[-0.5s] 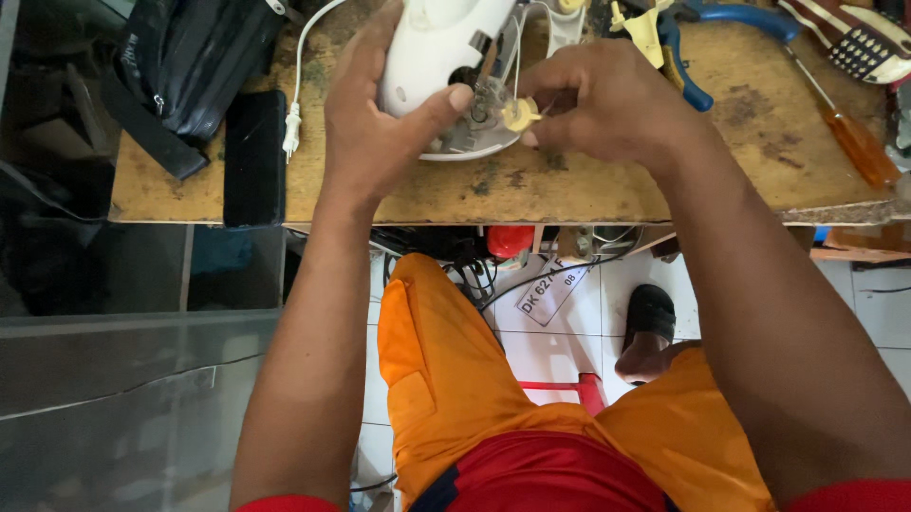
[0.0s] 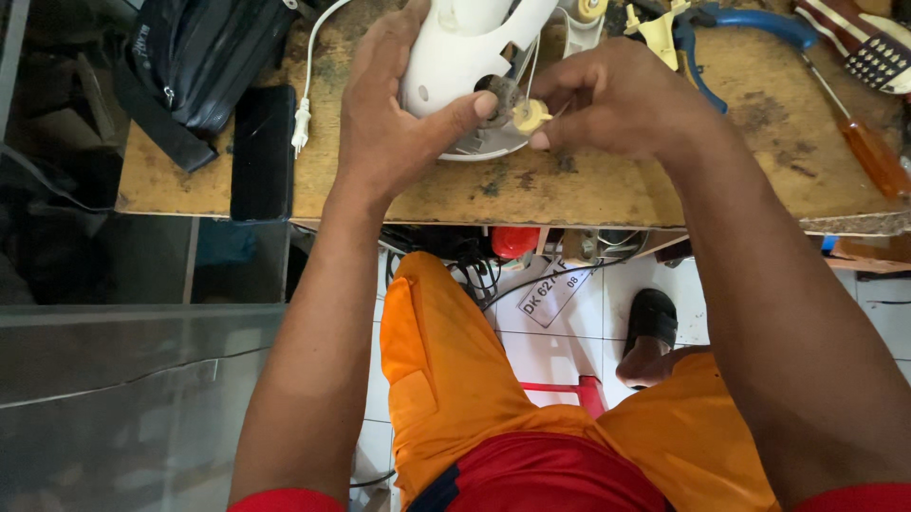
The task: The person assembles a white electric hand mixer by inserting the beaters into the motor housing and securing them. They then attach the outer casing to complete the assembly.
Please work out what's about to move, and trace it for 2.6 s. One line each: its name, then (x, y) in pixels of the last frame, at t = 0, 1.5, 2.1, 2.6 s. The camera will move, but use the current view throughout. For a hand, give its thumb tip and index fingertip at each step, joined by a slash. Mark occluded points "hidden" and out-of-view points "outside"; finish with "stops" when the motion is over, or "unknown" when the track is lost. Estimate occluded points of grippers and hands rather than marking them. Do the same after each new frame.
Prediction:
white hand mixer casing: (463, 60) (486, 57) (494, 63) (497, 62)
small yellow plastic switch piece: (531, 115) (515, 100) (518, 117) (522, 124)
left hand: (485, 101)/outside (473, 141)/(439, 20) (469, 144)/(448, 31) (470, 151)/(455, 35)
right hand: (535, 147)/(535, 111) (515, 103)/(540, 125) (523, 110)/(548, 143) (520, 146)/(537, 143)

